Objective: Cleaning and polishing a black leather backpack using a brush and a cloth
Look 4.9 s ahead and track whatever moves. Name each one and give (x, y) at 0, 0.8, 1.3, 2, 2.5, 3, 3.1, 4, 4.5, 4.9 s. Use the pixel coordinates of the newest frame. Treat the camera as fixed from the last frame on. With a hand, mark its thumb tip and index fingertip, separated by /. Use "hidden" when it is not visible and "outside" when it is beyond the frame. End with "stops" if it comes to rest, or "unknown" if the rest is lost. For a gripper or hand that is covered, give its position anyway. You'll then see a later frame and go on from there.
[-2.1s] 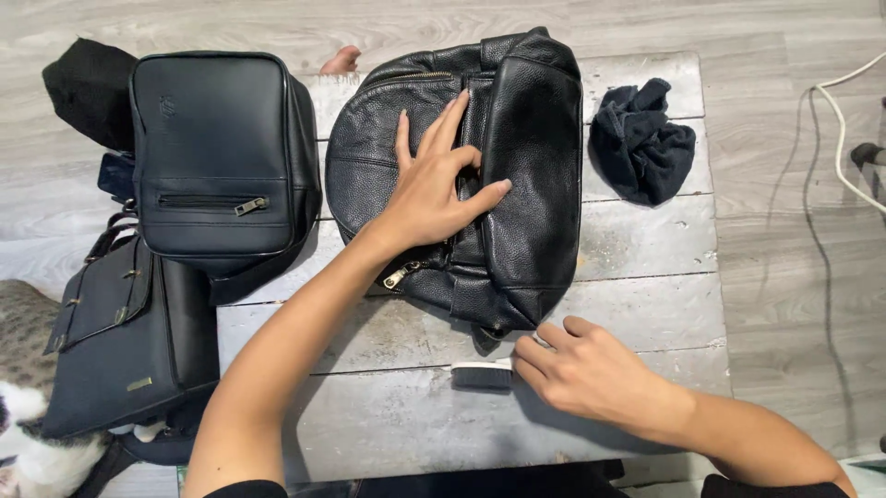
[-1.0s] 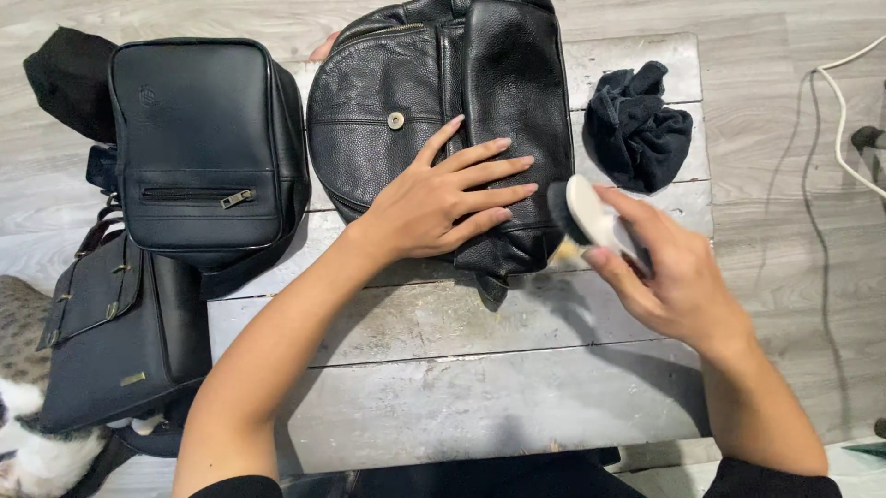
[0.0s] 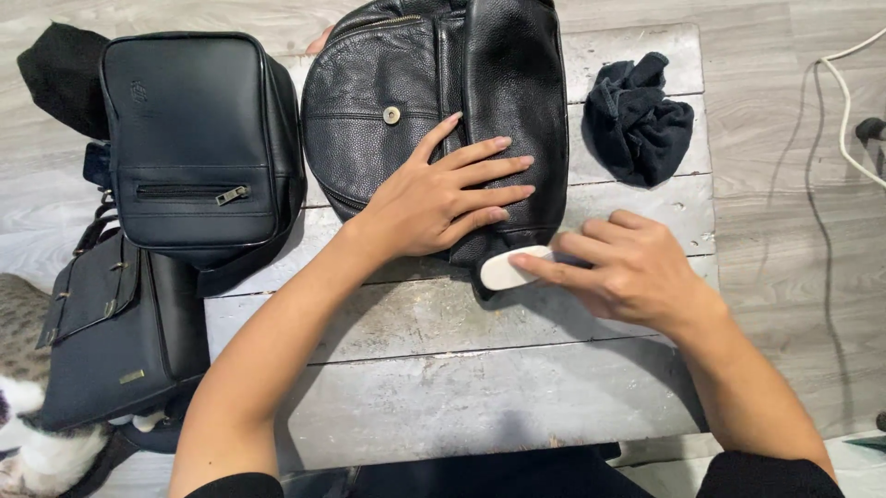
white brush with grey handle: (545, 260) (582, 226) (573, 252) (583, 238) (594, 225) (531, 280) (544, 288) (515, 271) (497, 276) (518, 263)
left hand: (505, 217)/(528, 190) (502, 215)/(529, 188) (502, 238)/(529, 191) (499, 223)/(522, 184) (498, 229)/(523, 188) (492, 208)/(511, 167) stops
right hand: (556, 265)/(514, 252) (582, 226)/(554, 228) (581, 258)/(553, 259) (574, 265)/(562, 256) (587, 244)/(565, 220) (560, 299)/(513, 247) (566, 305)/(523, 250) (536, 290)/(491, 247) (513, 292)/(462, 257) (532, 276)/(498, 228)

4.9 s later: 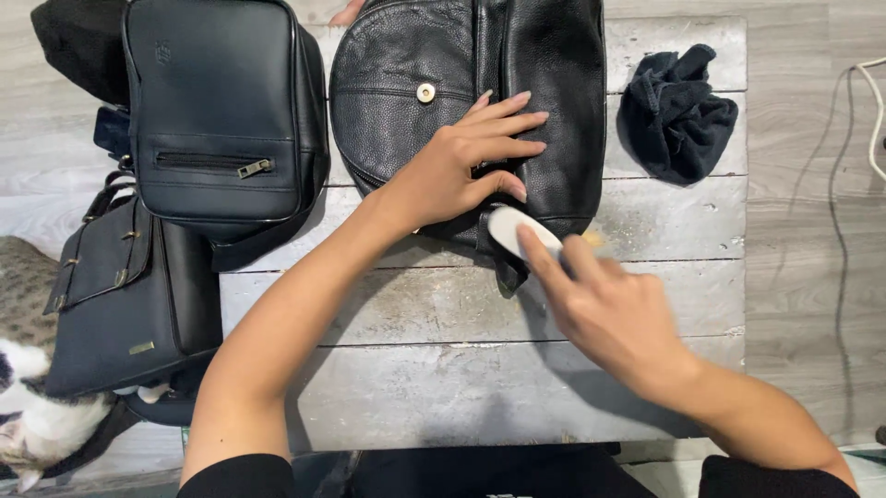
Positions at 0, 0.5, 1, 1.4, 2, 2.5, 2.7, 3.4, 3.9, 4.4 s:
white brush with grey handle: (545, 253) (537, 249) (551, 254) (532, 247) (566, 278) (572, 277) (527, 258) (561, 270) (527, 248) (542, 272)
right hand: (557, 268)/(528, 217) (553, 275)/(517, 216) (567, 279)/(534, 223) (549, 277)/(511, 222) (580, 298)/(542, 254) (590, 300)/(547, 250) (541, 274)/(500, 227) (571, 287)/(544, 233) (537, 265)/(502, 218) (563, 315)/(512, 252)

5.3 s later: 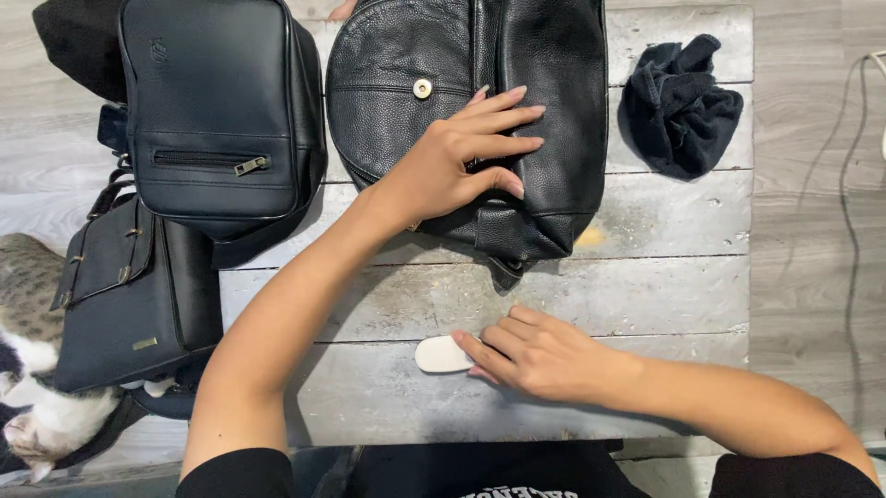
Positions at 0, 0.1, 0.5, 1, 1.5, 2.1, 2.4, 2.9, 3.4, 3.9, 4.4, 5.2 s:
white brush with grey handle: (485, 349) (482, 346) (491, 343) (491, 343) (491, 343) (491, 343) (491, 343) (491, 343) (491, 343) (491, 343) (485, 350) (711, 102)
dark navy cloth: (680, 108) (680, 108) (680, 108) (690, 108) (533, 222) (531, 244) (505, 227) (501, 231) (601, 248) (669, 126) (677, 134) (660, 123)
left hand: (519, 189)/(541, 147) (519, 189)/(541, 147) (522, 193)/(545, 148) (524, 192)/(548, 146) (523, 191)/(545, 150) (523, 191)/(543, 154) (518, 188)/(543, 153) (519, 192)/(540, 157) (520, 197)/(540, 156) (527, 172)/(539, 137) (512, 142)/(510, 94) (430, 109)/(323, 108)
right hand: (473, 364)/(459, 329) (471, 357)/(457, 325) (563, 274)/(597, 259) (680, 120)/(707, 81) (524, 259)/(503, 250) (535, 291)/(513, 266) (513, 273)/(491, 251) (509, 266)/(491, 257) (651, 286)/(601, 269) (627, 154)/(669, 95) (496, 362)/(482, 320) (629, 143)/(721, 102)

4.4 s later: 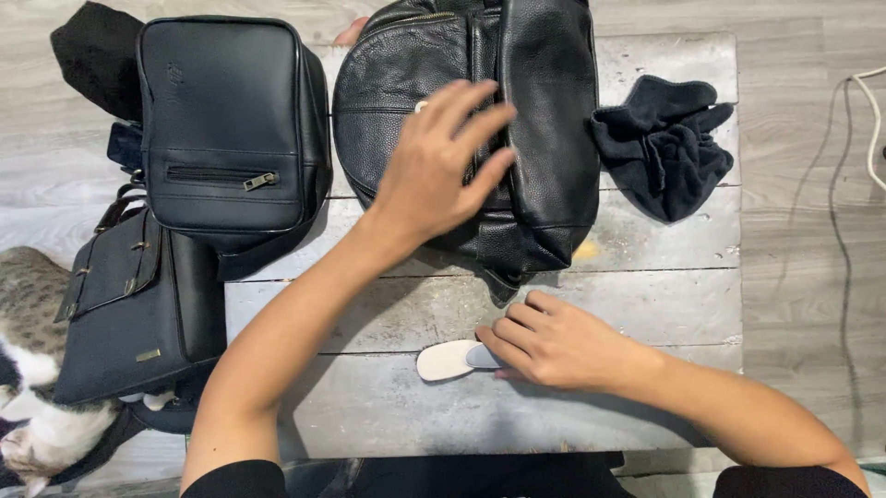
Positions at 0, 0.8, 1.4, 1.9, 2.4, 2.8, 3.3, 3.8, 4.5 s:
black pebbled leather backpack: (471, 131) (472, 129) (483, 130) (460, 133) (374, 223) (405, 176) (421, 149) (419, 152) (402, 161)
white brush with grey handle: (485, 356) (697, 116) (695, 119) (694, 116) (688, 115) (690, 117) (606, 167) (607, 158) (595, 218)
dark navy cloth: (664, 145) (648, 136) (649, 139) (649, 136) (644, 133) (637, 133) (653, 136) stops
left hand: (509, 153)/(507, 108) (429, 123)/(327, 122) (381, 111)/(360, 24) (362, 91)/(347, 35) (270, 118)/(246, 97) (357, 51)/(340, 35) (412, 23)/outside (323, 152)/(258, 165) (328, 76)/(286, 44)
right hand: (495, 367)/(481, 325) (621, 155)/(706, 116) (660, 136)/(698, 144) (662, 132)/(700, 139) (662, 128)/(694, 133) (647, 130)/(695, 126) (578, 203)/(580, 198) (567, 204)/(578, 202) (570, 271)/(568, 254)

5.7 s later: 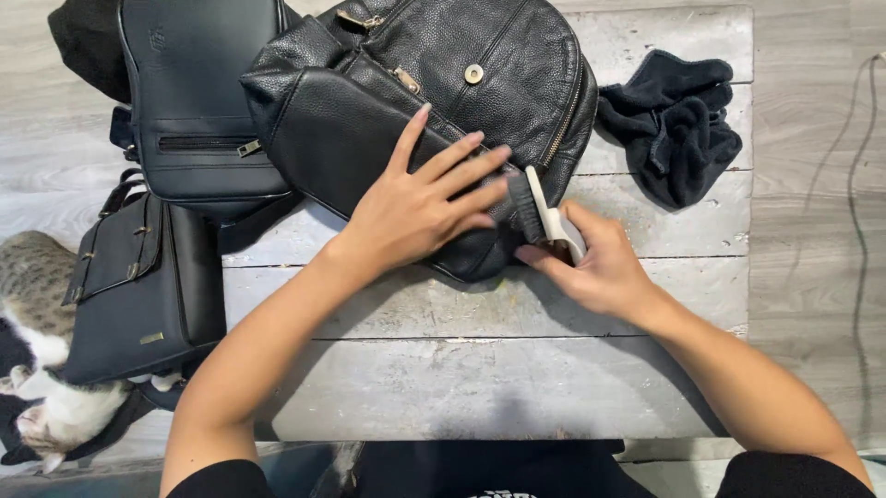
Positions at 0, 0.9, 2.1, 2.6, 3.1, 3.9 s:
white brush with grey handle: (547, 219) (552, 249) (569, 223) (588, 198) (567, 228) (594, 203)
left hand: (494, 220)/(506, 178) (475, 279)/(528, 183) stops
right hand: (530, 257)/(536, 239) (556, 259)/(534, 232) (562, 218)/(538, 221) (589, 199)/(558, 193) (548, 236)/(532, 229) (592, 207)/(566, 210)

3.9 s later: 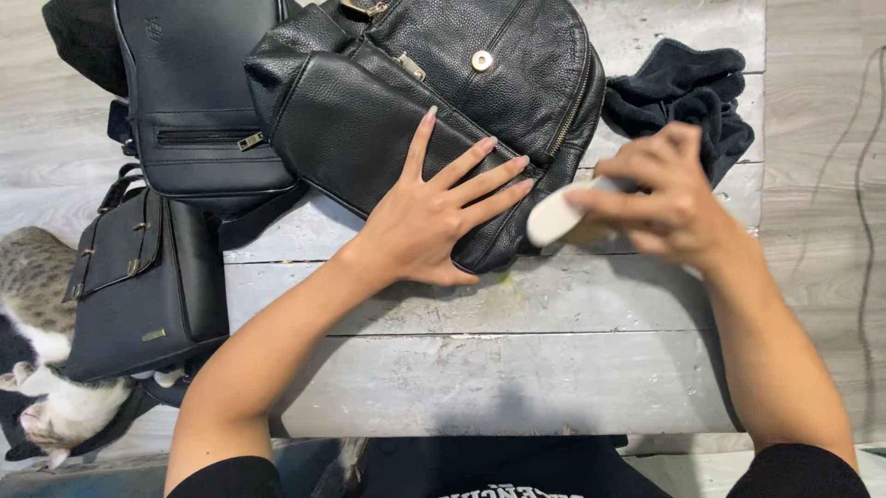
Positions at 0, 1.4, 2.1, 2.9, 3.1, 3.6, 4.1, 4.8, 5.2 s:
white brush with grey handle: (598, 196) (574, 224) (594, 228) (601, 217) (588, 248) (594, 242) (594, 257) (606, 210) (610, 221)
left hand: (481, 276)/(531, 180) (490, 275)/(535, 182) (481, 278)/(534, 186) (523, 267)/(506, 213) (528, 267)/(509, 225) (528, 275)/(507, 224) (518, 245)/(507, 227) (511, 283)/(508, 225) (517, 286)/(507, 220)
right hand: (596, 201)/(570, 204) (543, 243)/(541, 221) (596, 237)/(570, 233) (610, 226)/(581, 190) (591, 255)/(570, 231) (595, 248)/(577, 219) (592, 272)/(573, 236) (608, 208)/(597, 184) (615, 232)/(597, 204)

